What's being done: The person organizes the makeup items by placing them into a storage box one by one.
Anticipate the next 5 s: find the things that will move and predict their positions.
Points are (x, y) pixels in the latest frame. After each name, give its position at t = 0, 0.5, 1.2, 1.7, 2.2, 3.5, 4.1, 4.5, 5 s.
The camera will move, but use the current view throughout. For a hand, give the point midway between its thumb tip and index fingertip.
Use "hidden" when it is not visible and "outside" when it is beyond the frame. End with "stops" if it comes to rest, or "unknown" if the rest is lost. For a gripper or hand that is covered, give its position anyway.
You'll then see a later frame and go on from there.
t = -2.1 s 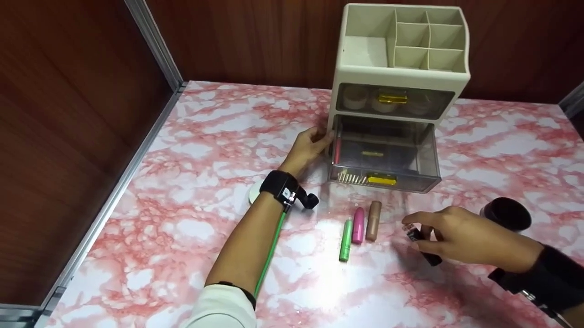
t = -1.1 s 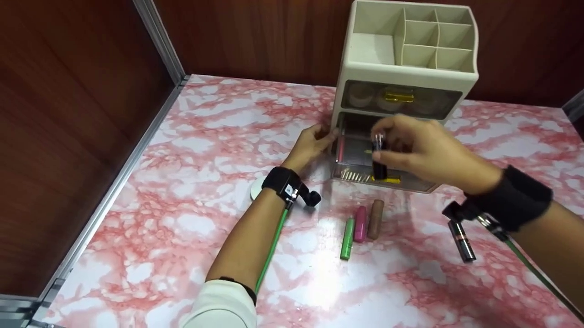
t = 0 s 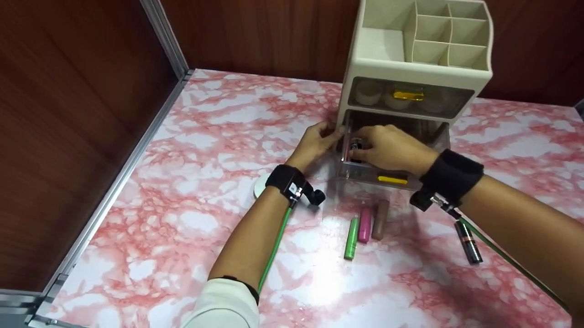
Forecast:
black lipstick with copper band: (468, 242) (468, 242) (468, 242) (468, 242) (468, 242) (461, 225) (465, 179) (443, 147) (396, 133)
right hand: (356, 144) (356, 149) (379, 139) (447, 174) (465, 200) (453, 209) (460, 165) (445, 130) (403, 116)

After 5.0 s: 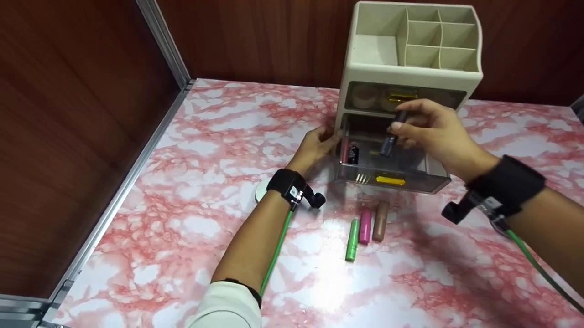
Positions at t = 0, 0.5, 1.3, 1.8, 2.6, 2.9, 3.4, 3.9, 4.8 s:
black lipstick with copper band: (392, 134) (375, 153) (367, 152) stops
right hand: (398, 117) (379, 134) (367, 145) (366, 149) (369, 144) (373, 144) (381, 145) (411, 136) (446, 186)

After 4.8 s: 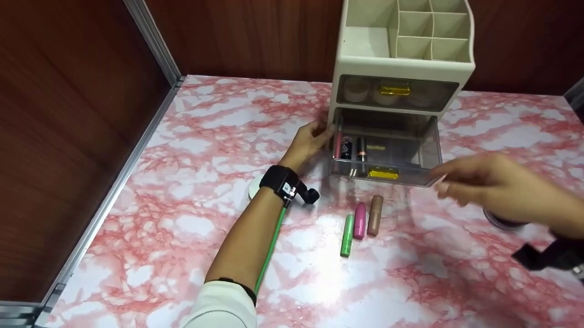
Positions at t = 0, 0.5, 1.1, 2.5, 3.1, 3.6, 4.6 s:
beige lipstick tube: (374, 215) (374, 215) (374, 216) (395, 221) (405, 175) (395, 158) (395, 137)
right hand: (439, 178) (398, 213) (373, 218) (393, 211) (405, 160) (418, 156) (393, 124)

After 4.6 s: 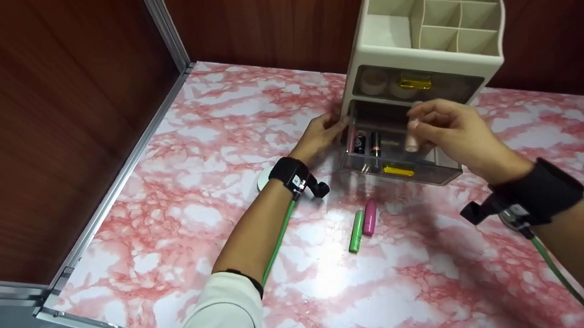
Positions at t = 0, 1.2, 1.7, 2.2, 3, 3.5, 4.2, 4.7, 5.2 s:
beige lipstick tube: (413, 133) (382, 142) stops
pink lip balm tube: (370, 218) (370, 218) (370, 218) (370, 218) (370, 218) (370, 218) (369, 218) (380, 223) (395, 223)
right hand: (412, 120) (382, 142) (387, 138) (393, 138) (400, 159) (395, 197) (369, 210) (376, 217) (386, 214)

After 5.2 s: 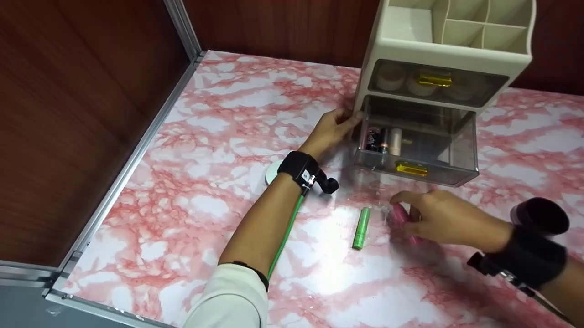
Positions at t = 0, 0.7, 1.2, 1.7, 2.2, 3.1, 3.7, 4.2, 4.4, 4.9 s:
pink lip balm tube: (405, 224) (422, 179) (429, 142) (419, 132) (412, 139) (406, 144) stops
right hand: (396, 214) (416, 166) (426, 130) (417, 121) (411, 132) (404, 140) (408, 139) (414, 140) (412, 148) (394, 179)

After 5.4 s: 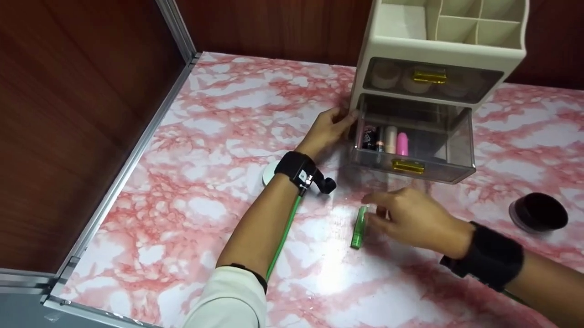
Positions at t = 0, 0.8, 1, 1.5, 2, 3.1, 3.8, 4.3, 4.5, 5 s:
green lip balm tube: (359, 227) (358, 229) (365, 233) (376, 246) (387, 229) (436, 143) (426, 136) (421, 140) (416, 141) (415, 142)
right hand: (369, 208) (357, 221) (359, 223) (365, 231) (378, 213) (435, 122) (433, 119) (426, 126) (421, 129) (418, 132)

